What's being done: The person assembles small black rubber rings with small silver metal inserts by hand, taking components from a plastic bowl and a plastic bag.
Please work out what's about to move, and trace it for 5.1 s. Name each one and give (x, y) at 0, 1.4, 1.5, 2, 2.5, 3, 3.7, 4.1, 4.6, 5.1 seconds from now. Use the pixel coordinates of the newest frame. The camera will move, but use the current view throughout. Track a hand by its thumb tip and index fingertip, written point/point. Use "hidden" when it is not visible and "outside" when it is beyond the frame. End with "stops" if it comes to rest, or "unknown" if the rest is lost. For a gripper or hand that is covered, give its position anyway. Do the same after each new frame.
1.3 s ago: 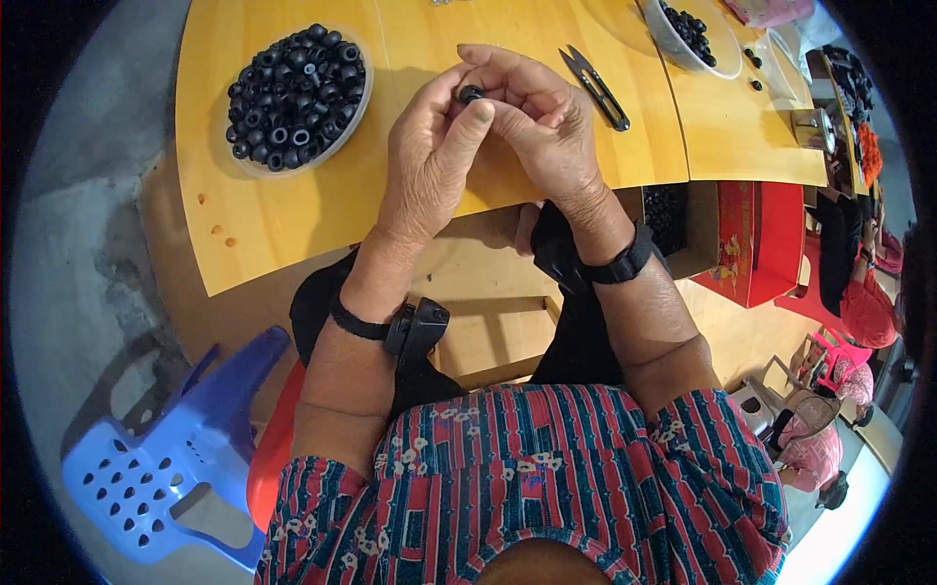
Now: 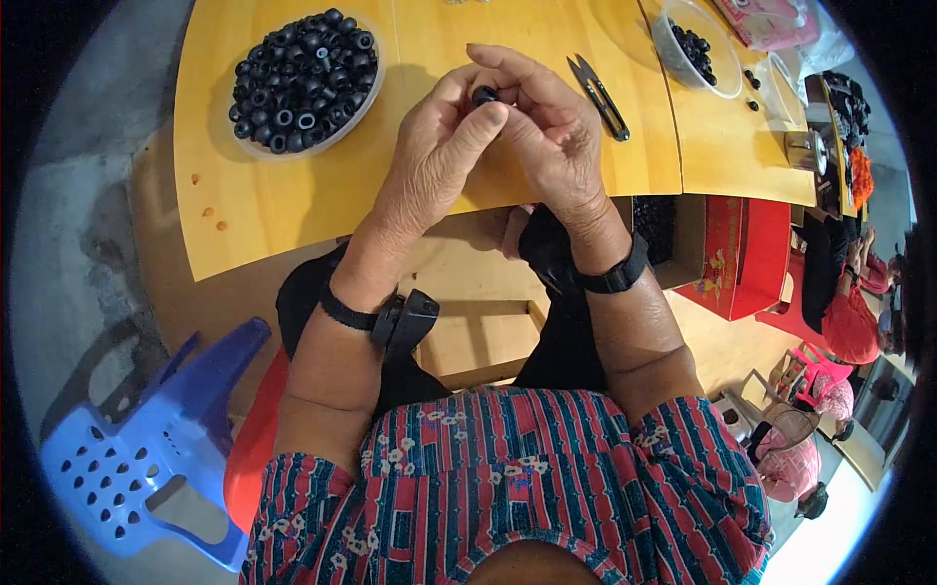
black rubber ring: (485, 97) (518, 61) (523, 62) (697, 45) hidden hidden hidden hidden hidden hidden
black rubber ring: hidden hidden hidden hidden hidden (432, 47) (465, 34) (532, 69) (526, 86) (512, 90)
left hand: (500, 99)/(504, 80) (467, 78)/(475, 54) (473, 79)/(477, 56) (495, 97)/(494, 68) (521, 133)/(527, 112) (539, 117)/(536, 107) (532, 97)/(533, 86) (514, 77)/(533, 56) (520, 94)/(530, 81) (516, 95)/(516, 93)
right hand: (496, 107)/(482, 60) (541, 67)/(513, 49) (545, 69)/(520, 48) (703, 49)/(697, 41) (554, 68)/(546, 53) (446, 55)/(437, 33) (472, 45)/(483, 34) (553, 66)/(542, 74) (546, 76)/(531, 98) (546, 90)/(550, 110)

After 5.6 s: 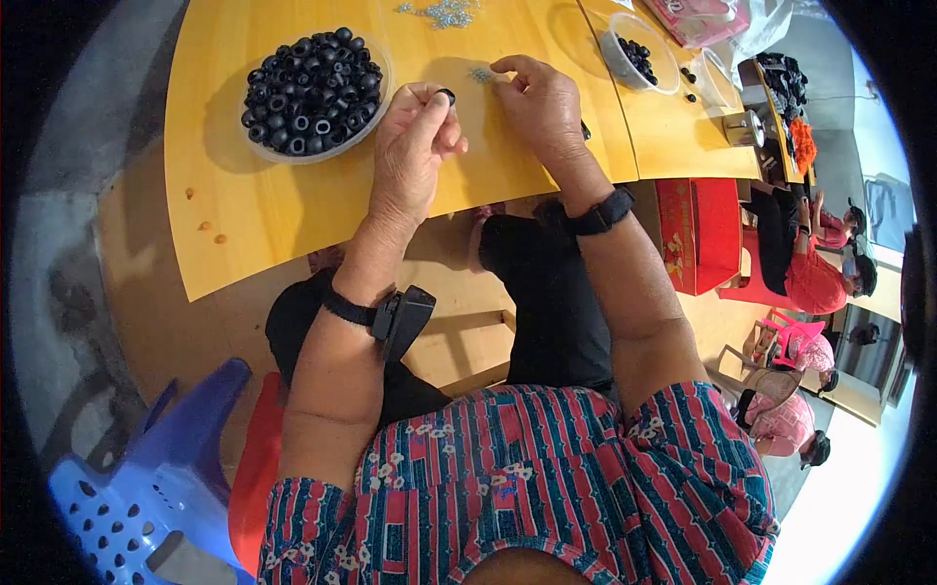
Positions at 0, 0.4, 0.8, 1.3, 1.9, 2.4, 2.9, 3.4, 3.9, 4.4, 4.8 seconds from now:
small silver metal insert: hidden hidden hidden hidden hidden (486, 106) (471, 108) (471, 113) (471, 117) (467, 118) (467, 101)
right hand: (501, 85)/(503, 75) (501, 88)/(503, 79) (500, 92)/(500, 87) (500, 106)/(506, 100) (490, 114)/(500, 99) (491, 120)/(500, 106) (478, 109)/(485, 102) (480, 117)/(487, 102) (482, 117)/(489, 108) (476, 126)/(483, 112) (471, 127)/(480, 115)

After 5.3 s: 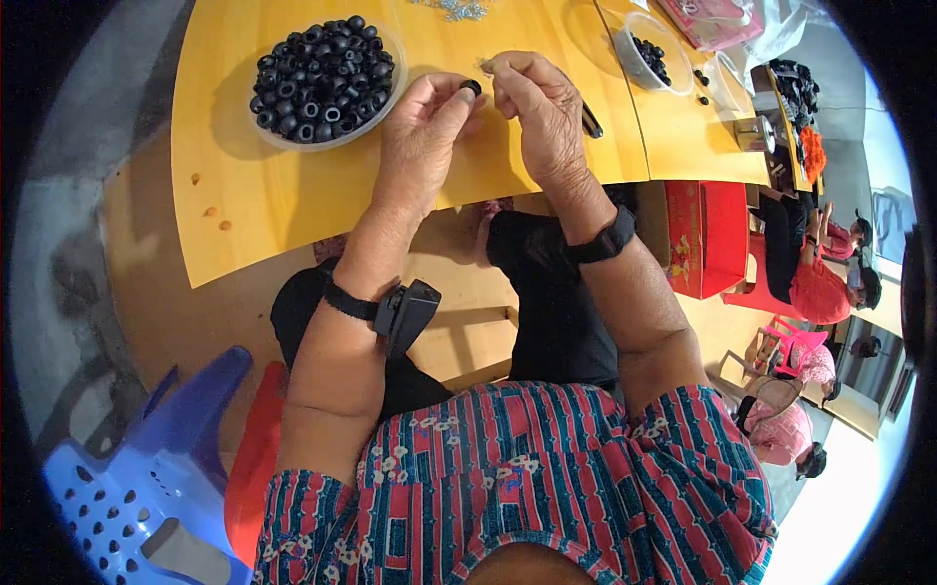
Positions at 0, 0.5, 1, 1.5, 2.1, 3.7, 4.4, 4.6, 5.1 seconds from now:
black rubber ring: (470, 89) (474, 88) (477, 86) (488, 93) hidden (462, 82) (437, 78) stops
small silver metal insert: (483, 67) (480, 82) (481, 86) (490, 92) hidden hidden hidden hidden hidden
small black plug piece: hidden hidden hidden hidden (376, 57) (471, 44) (461, 79) (471, 71) (479, 60)
left hand: (468, 94)/(471, 88) (471, 92)/(477, 90) (470, 89)/(478, 88) (472, 94)/(486, 90) (478, 91)/(482, 95) (453, 84)/(465, 80) (431, 86)/(437, 78) (423, 87)/(433, 78) (420, 81)/(435, 78)
right hand: (501, 75)/(490, 74) (491, 87)/(483, 79) (488, 105)/(484, 73) (492, 109)/(488, 84) (389, 57)/(369, 51) (475, 53)/(475, 42) (472, 83)/(463, 58) (482, 77)/(467, 52) (492, 58)/(463, 46)

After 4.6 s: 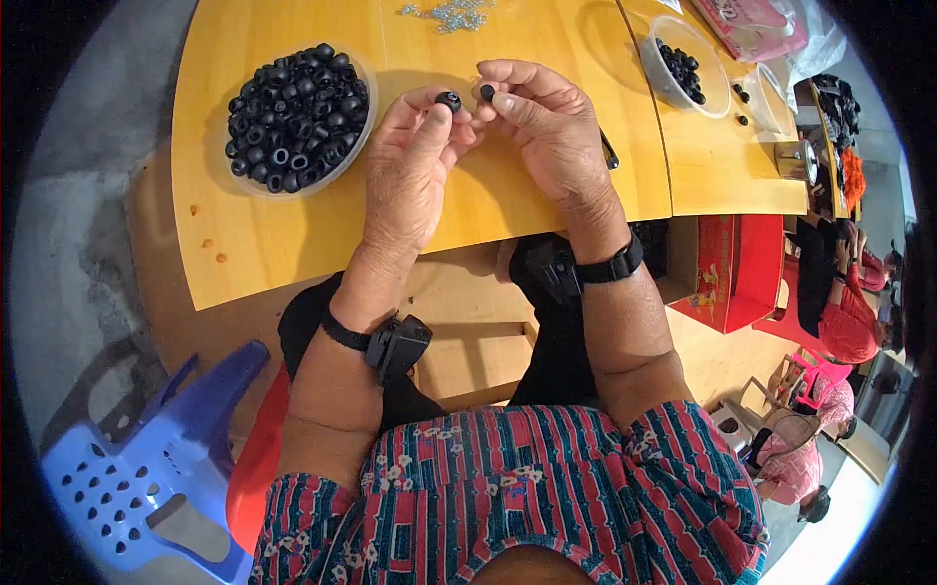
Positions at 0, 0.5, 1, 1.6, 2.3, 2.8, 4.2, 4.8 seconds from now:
black rubber ring: (448, 101) (445, 99) (447, 102) (447, 103) (457, 104) (457, 106) (466, 111) (467, 112)
left hand: (436, 111)/(447, 100) (432, 106)/(449, 101) (436, 109)/(451, 99) (438, 111)/(449, 100) (448, 113)/(462, 102) (446, 114)/(460, 104) (464, 119)/(471, 111) (464, 118)/(469, 118)
right hand: (499, 99)/(484, 71) (509, 77)/(479, 64) (503, 83)/(478, 65) (511, 85)/(488, 79) (501, 87)/(480, 76) (501, 90)/(480, 82) (498, 98)/(486, 91) (494, 98)/(482, 90)

